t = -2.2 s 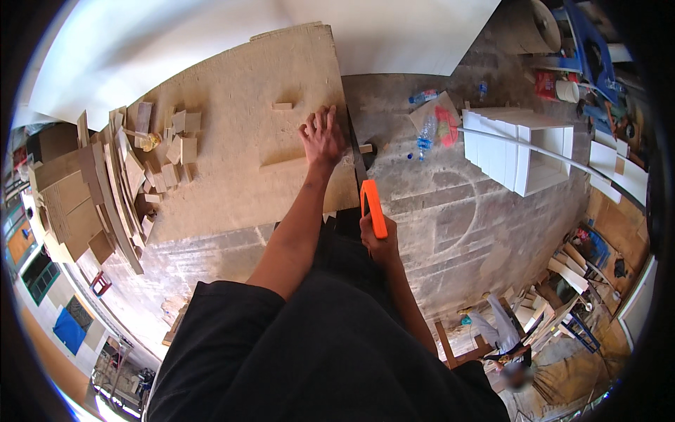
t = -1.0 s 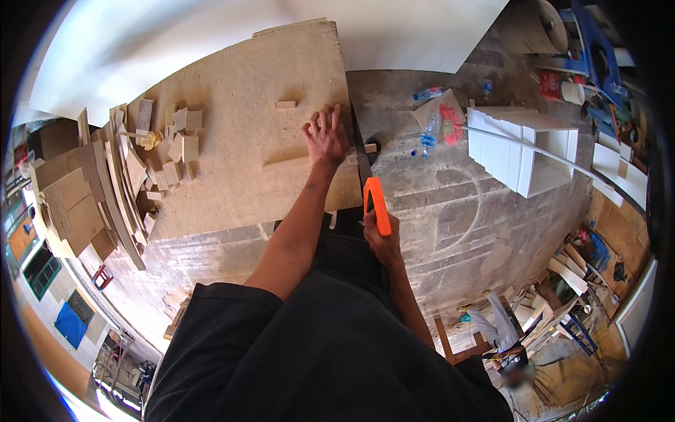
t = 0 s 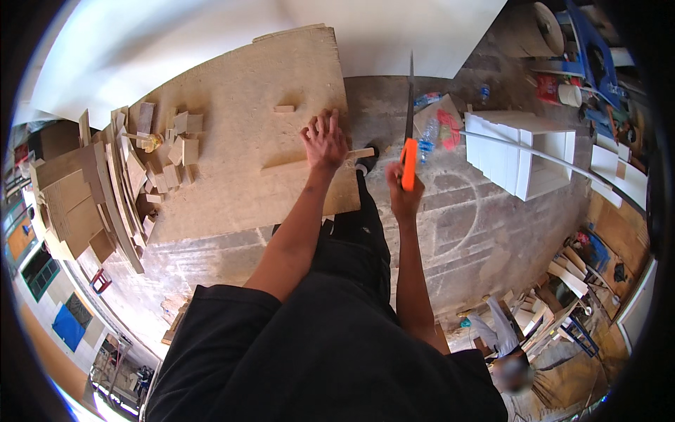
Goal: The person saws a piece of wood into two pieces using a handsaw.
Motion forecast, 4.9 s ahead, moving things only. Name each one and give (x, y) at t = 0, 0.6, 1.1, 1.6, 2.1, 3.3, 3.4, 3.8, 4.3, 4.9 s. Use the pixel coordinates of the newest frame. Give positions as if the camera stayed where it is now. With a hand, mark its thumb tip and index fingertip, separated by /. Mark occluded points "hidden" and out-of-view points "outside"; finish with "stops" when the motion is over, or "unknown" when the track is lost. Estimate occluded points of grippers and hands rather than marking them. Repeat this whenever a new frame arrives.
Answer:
handsaw with orange handle: (409, 146) (374, 148) (391, 159) (384, 162) (372, 170) (380, 177) (383, 175) (379, 175) (394, 191) (385, 189)
small wooden block: (365, 153) (361, 153) (389, 167) (385, 179) (360, 183) (383, 216) (378, 214) (324, 178) (221, 118) (212, 120)
small wooden block: (284, 109) (284, 109) (284, 109) (284, 109) (284, 109) (284, 109) (284, 109) (284, 109) (284, 109) (253, 107)
left hand: (336, 132)/(332, 110) (338, 132)/(332, 110) (334, 133)/(330, 114) (374, 175)/(374, 174) (357, 170)/(359, 172) (384, 213)/(383, 192) (387, 210)/(383, 190) (330, 156)/(329, 152) (240, 103)/(233, 105) (262, 107)/(269, 101)
right hand: (384, 172)/(390, 169) (367, 150)/(366, 154) (400, 163)/(391, 169) (400, 169)/(388, 173) (383, 174)/(374, 177) (398, 193)/(384, 189) (396, 193)/(383, 187) (391, 185)/(379, 175) (401, 186)/(390, 183) (393, 186)/(383, 187)

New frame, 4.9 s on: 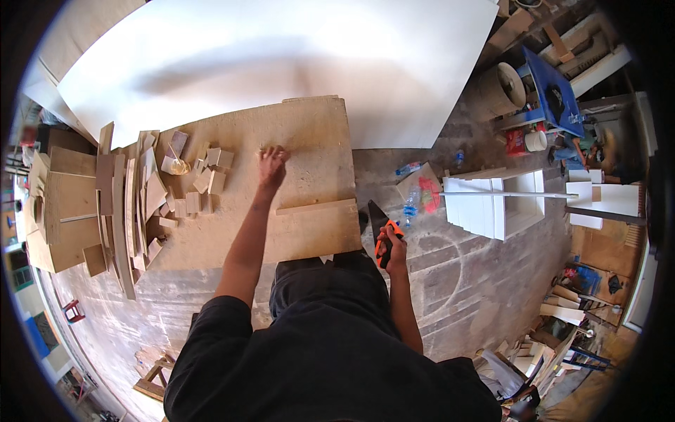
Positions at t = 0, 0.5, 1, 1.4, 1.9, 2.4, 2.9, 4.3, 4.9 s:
handsaw with orange handle: (384, 230) (391, 228) (380, 207) (376, 199) stops
long wooden strip: (315, 207) (315, 207) (327, 205) (335, 206) (336, 206) (334, 206) stops
small wooden block: (281, 154) (264, 155) stops
left hand: (283, 159)/(289, 155) (324, 200)/(321, 185) (336, 208)/(339, 201) (340, 210)/(339, 202) (340, 212)/(338, 204) (340, 213)/(339, 204) (339, 213)/(338, 204) (321, 177)/(315, 165) (262, 157)/(239, 148)
right hand: (391, 226)/(382, 229) (394, 224)/(386, 227) (368, 207)/(368, 203) (364, 197)/(363, 197) (363, 204)/(364, 201) (358, 206)/(362, 202) stops

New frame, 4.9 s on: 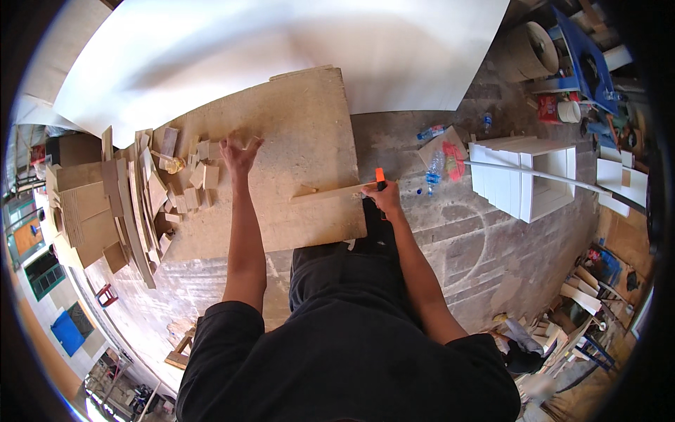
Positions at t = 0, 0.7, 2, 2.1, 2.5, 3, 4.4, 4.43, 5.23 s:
handsaw with orange handle: (380, 176) (379, 175) (382, 176) (383, 175) (381, 174) (383, 175) (401, 186) (402, 186) (372, 202)
small wooden block: (236, 142) (248, 143) stops
left hand: (256, 141)/(231, 134) (261, 155)/(248, 137) (352, 187)/(350, 185) (352, 186)/(352, 184) (353, 187)/(353, 184) (353, 171)/(347, 155) stops
right hand: (362, 188)/(368, 184) (363, 187)/(366, 185) (368, 183)/(369, 182) (368, 183)/(370, 181) (368, 183)/(371, 181) (366, 186)/(372, 183) (399, 188)/(396, 194) (402, 191)/(398, 198) (369, 214)/(370, 227)

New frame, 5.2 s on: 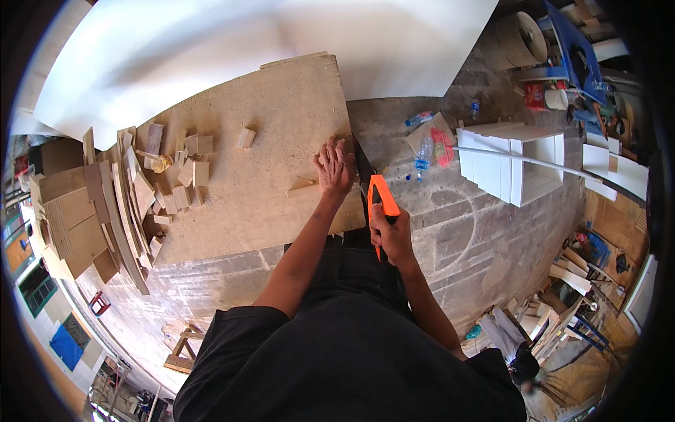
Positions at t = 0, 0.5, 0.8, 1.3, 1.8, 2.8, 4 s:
right hand: (374, 204)/(375, 217) (359, 226)/(363, 233) (363, 231)/(367, 238) (371, 220)/(375, 230) (370, 206)/(375, 219) (374, 225)/(385, 232) (370, 216)/(381, 221)

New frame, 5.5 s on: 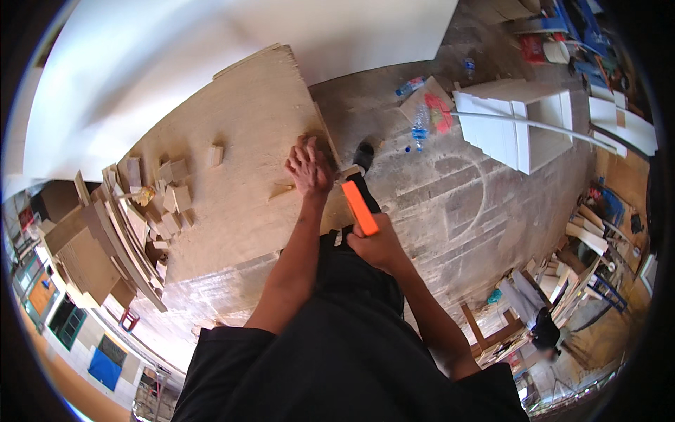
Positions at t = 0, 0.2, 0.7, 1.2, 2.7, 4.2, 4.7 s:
handsaw with orange handle: (352, 192) (352, 181) (358, 192) (356, 179) (359, 197) (358, 192) (362, 202)
left hand: (319, 154)/(311, 137) (324, 153)/(316, 135) (329, 151)/(319, 134) (333, 150)/(322, 132) (331, 149)/(320, 132) stops
right hand: (354, 230)/(366, 235) (352, 219)/(366, 225) (357, 225)/(373, 230) (358, 215)/(372, 217) (358, 229)/(375, 233) (356, 229)/(372, 235) (356, 231)/(371, 240)

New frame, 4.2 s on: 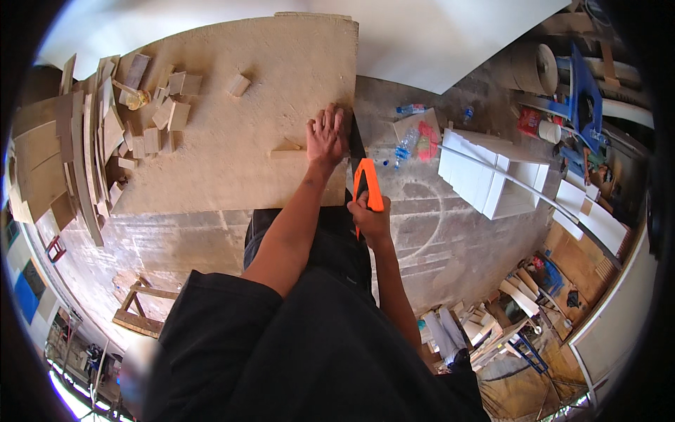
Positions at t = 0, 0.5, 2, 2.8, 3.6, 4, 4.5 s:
handsaw with orange handle: (364, 174) (365, 185) (367, 186) (367, 181) (361, 204) (393, 196) (409, 173)
long wooden strip: (309, 154) (309, 154) (309, 154) (309, 154) (309, 154) (306, 151) (288, 147)
left hand: (340, 127)/(339, 109) (339, 128)/(339, 109) (342, 128)/(340, 110) (342, 127)/(339, 108) (344, 133)/(340, 110) (340, 127)/(336, 111) (294, 147)/(289, 141)
right hand: (348, 209)/(365, 218) (349, 211)/(362, 222) (386, 209)/(368, 222) (385, 208)/(369, 220) (381, 225)/(364, 232) (410, 218)/(393, 223) (428, 189)/(413, 197)

